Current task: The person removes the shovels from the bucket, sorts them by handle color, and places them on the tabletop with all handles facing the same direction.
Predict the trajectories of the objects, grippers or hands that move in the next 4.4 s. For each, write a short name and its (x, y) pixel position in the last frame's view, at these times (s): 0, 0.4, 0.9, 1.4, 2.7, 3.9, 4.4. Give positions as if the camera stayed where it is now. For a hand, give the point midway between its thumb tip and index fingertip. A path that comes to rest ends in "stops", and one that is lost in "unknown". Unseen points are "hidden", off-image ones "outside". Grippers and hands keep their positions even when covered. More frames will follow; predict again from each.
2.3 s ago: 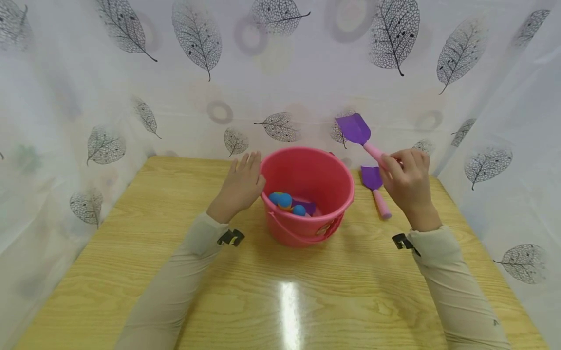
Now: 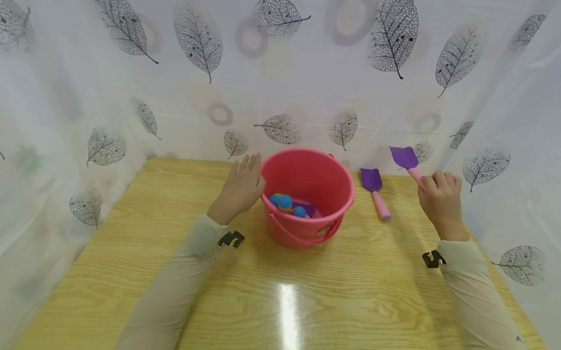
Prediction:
purple toy shovel with pink handle: (410, 168) (411, 173) (411, 178) (407, 181) (401, 186) (399, 189) (399, 191)
right hand: (426, 181) (427, 185) (427, 189) (421, 190) (415, 192) (412, 200) (411, 206)

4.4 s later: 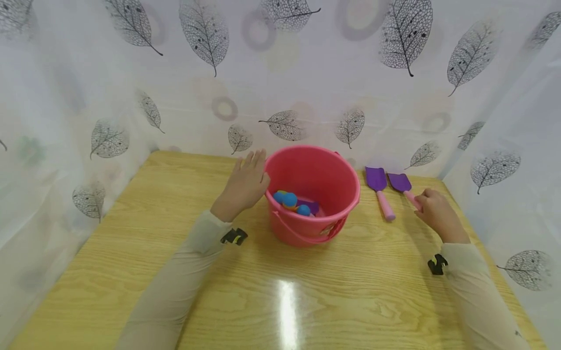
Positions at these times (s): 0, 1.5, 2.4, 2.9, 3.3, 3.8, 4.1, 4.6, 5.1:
right hand: (417, 207) (413, 218) (411, 204) (392, 182) (363, 180) (325, 195) (315, 201) (311, 208) (307, 210)

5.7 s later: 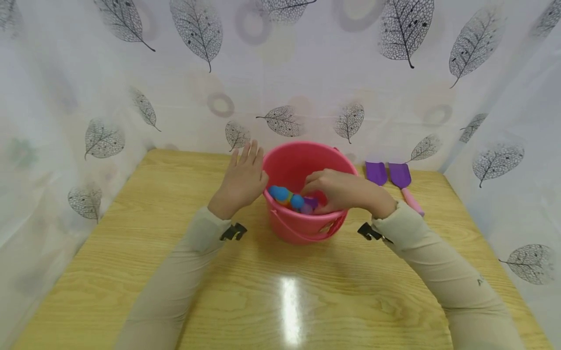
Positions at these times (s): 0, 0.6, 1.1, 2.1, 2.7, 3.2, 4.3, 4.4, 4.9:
purple toy shovel with pink handle: (309, 204) (304, 202) (305, 196) (307, 195) (315, 194) stops
right hand: (308, 207) (300, 204) (306, 196) (304, 199) (314, 198) (311, 201) (319, 191) (319, 192) (317, 197)

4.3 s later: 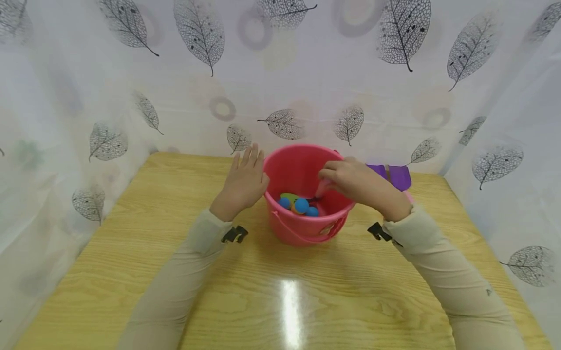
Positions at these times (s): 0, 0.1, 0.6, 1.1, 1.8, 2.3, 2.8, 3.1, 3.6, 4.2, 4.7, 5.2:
purple toy shovel with pink handle: (318, 194) (318, 194) (316, 196) (319, 196) (327, 176) (325, 167) (322, 156) (323, 152) (326, 144) (341, 134) (368, 136) (393, 144)
right hand: (319, 193) (319, 194) (318, 198) (320, 199) (337, 180) (344, 174) (343, 168) (346, 165) (351, 159) (370, 156) (393, 159) (416, 166)

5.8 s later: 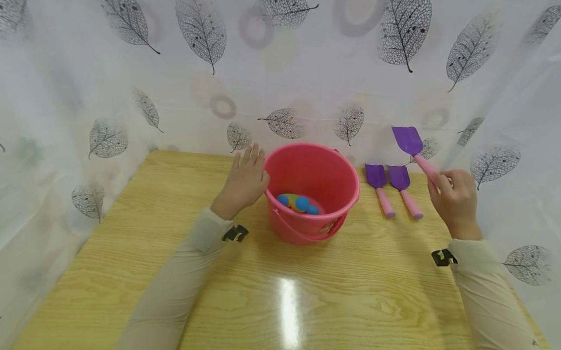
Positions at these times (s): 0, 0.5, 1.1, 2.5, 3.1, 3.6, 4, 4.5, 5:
purple toy shovel with pink handle: (416, 156) (426, 164) (434, 174) (436, 185) (436, 189) (433, 188) (431, 191) stops
right hand: (436, 176) (444, 183) (452, 191) (453, 196) (451, 198) (446, 202) (443, 210) (441, 214) (440, 219)

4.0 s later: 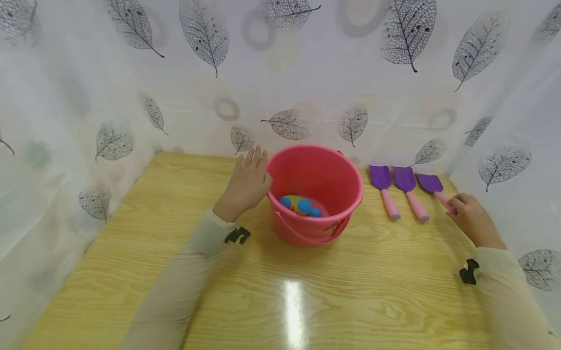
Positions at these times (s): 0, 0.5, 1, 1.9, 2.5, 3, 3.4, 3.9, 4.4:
right hand: (450, 212) (447, 216) (446, 221) (437, 202) (396, 170) (356, 165) unknown

